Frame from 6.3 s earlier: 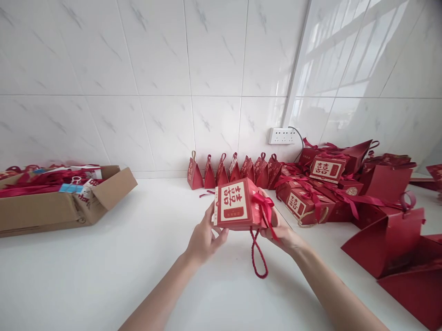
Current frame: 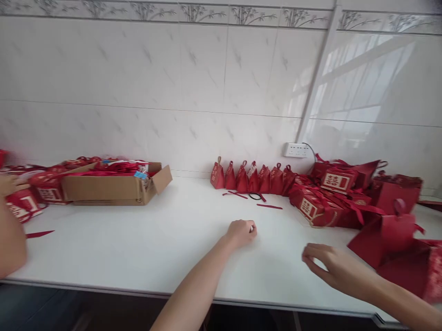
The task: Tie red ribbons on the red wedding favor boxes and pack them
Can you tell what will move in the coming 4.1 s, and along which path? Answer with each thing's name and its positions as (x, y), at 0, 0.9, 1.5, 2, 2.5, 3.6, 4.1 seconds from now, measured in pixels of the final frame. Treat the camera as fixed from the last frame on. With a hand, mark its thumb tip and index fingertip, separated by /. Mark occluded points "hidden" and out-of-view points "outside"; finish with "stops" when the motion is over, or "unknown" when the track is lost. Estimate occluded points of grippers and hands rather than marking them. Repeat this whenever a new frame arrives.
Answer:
red hexagonal favor box with gold cord: (318, 209) (318, 209) (318, 209) (318, 209) (320, 200) (275, 178) (247, 208)
left hand: (253, 230)/(255, 234) (244, 223)/(244, 226) (245, 225)/(245, 228) (196, 184)/(197, 181) (325, 210)/(317, 191) (269, 195)/(260, 172) (236, 220)/(241, 193)
right hand: (301, 255)/(308, 262) (243, 214)/(246, 224) (243, 216)/(246, 225) (243, 212)/(242, 219) (243, 214)/(243, 216) unknown

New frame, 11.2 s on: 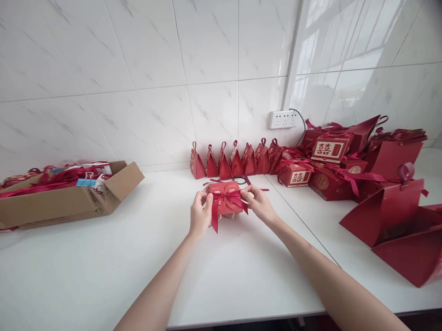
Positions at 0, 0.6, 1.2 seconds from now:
left hand: (210, 193)/(209, 201) (226, 206)/(221, 210) (206, 191)/(205, 197)
right hand: (240, 189)/(243, 194) (231, 219)/(233, 184) (231, 220)/(233, 185)

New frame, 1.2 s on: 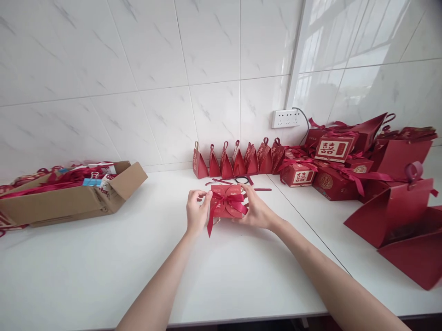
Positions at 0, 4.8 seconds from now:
red hexagonal favor box with gold cord: (227, 202) outside
left hand: (208, 191)/(207, 197) (238, 216)/(232, 222)
right hand: (233, 220)/(234, 185) outside

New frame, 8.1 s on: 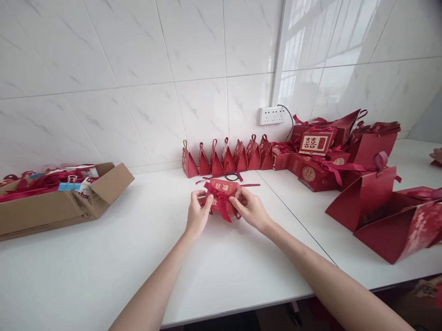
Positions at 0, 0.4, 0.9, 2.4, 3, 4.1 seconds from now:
red hexagonal favor box with ribbon bow: (222, 198) (226, 196) (225, 193) (227, 197) (224, 195) (232, 195)
left hand: (211, 195)/(205, 193) (214, 195)/(212, 205) (221, 207)/(214, 214) (211, 194)/(208, 202) stops
right hand: (231, 197)/(239, 203) (235, 189)/(242, 198) (237, 189)/(244, 198) (240, 188)/(247, 198) (234, 215)/(237, 177) (237, 211)/(242, 179)

